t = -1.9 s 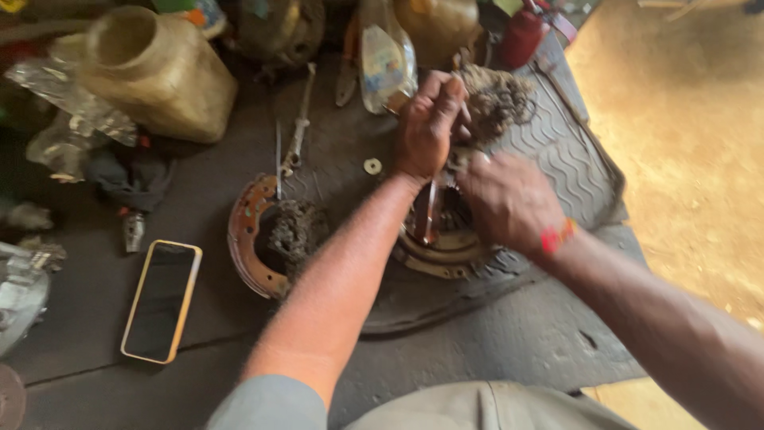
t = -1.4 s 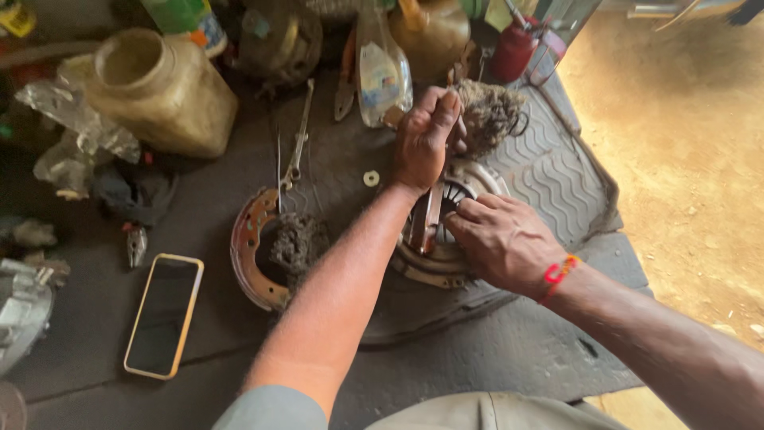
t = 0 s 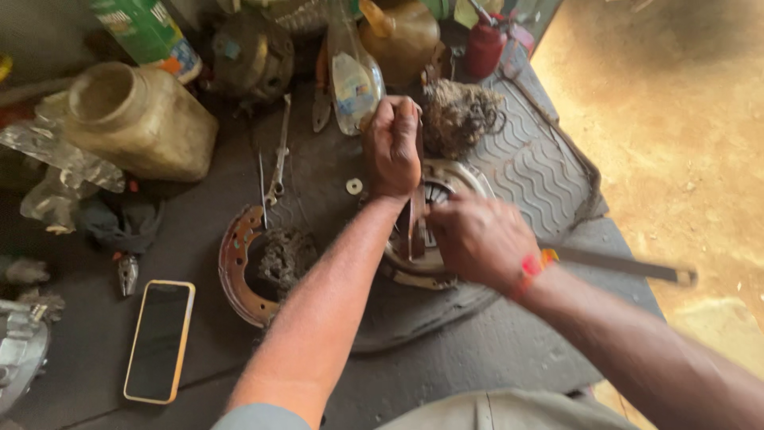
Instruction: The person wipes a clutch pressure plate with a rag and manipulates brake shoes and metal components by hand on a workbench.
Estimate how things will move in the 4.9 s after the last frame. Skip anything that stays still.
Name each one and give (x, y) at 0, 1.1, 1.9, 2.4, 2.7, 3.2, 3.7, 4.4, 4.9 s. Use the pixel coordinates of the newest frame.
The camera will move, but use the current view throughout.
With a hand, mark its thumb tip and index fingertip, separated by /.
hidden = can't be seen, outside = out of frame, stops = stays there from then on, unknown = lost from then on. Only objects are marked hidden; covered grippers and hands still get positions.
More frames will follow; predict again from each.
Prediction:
rusty curved brake shoe: (417, 205) (409, 214) (411, 207) (408, 211) (407, 211) (405, 204) (405, 209) (399, 213) (413, 202)
wide steel hacksaw blade: (585, 257) (583, 249) (595, 274) (603, 250) (609, 259) (600, 260) (596, 255) (579, 233) (599, 272)
left hand: (404, 98)/(414, 110) (402, 102)/(409, 117) (410, 100)/(414, 117) (416, 101)/(417, 115) (415, 101)/(415, 117) (419, 100)/(418, 116) (414, 100)/(414, 120) (408, 108)/(411, 124) (420, 100)/(420, 120)
right hand: (435, 227)/(424, 223) (436, 236)/(421, 235) (447, 260)/(419, 241) (432, 246)/(407, 249) (444, 250)/(415, 250) (447, 243)/(416, 241) (439, 231)/(415, 235) (441, 227)/(422, 223) (445, 234)/(446, 227)

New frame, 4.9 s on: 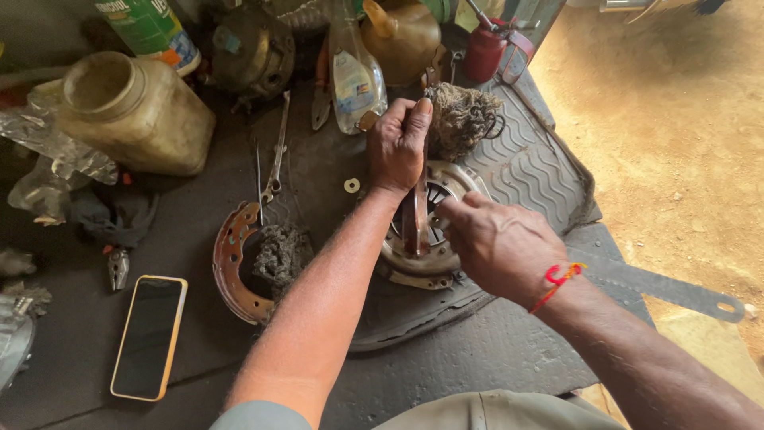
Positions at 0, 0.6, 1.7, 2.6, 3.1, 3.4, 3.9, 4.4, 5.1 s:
wide steel hacksaw blade: (603, 269) (572, 214) (603, 245) (603, 244) (592, 236) (583, 238) (567, 207) (583, 248) (591, 231)
left hand: (426, 100)/(426, 119) (427, 100)/(426, 120) (428, 120)/(427, 136) (426, 117)/(424, 141) (423, 121)/(420, 146) (423, 121)/(424, 146) (416, 125)/(418, 151) (416, 123)/(420, 146) (417, 114)/(423, 135)
right hand: (451, 232)/(452, 225) (450, 200)/(425, 192) (460, 220)/(444, 210) (452, 214)/(441, 208) (446, 216)/(437, 212) (448, 216)/(434, 209) (439, 175)/(427, 170) (439, 229)/(427, 220) (450, 221)/(450, 230)

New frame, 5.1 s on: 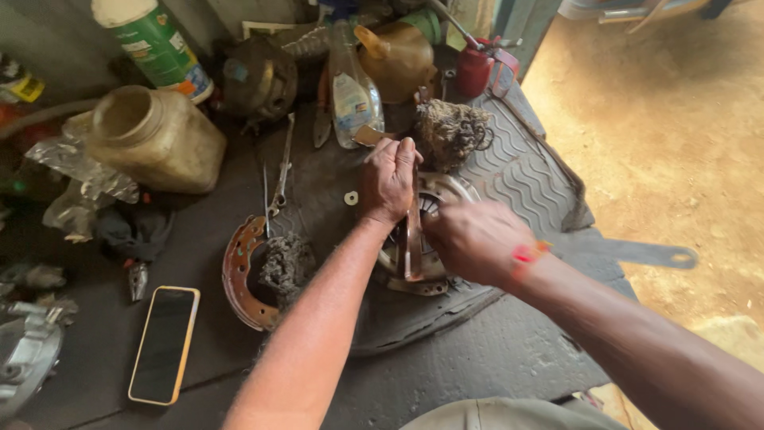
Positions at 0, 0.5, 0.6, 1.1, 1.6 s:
rusty curved brake shoe: (412, 220) (418, 223) (421, 222) (422, 230) (423, 231)
wide steel hacksaw blade: (573, 247) (630, 285) (616, 268) (589, 227) (583, 216)
left hand: (408, 142)/(416, 160) (429, 145)/(416, 148) (429, 145)/(416, 150) (422, 142)/(415, 150) (424, 141)/(417, 148)
right hand: (440, 239)/(442, 247) (478, 248)/(466, 234) (476, 249)/(461, 235) (455, 246)/(438, 241) (458, 240)/(435, 230)

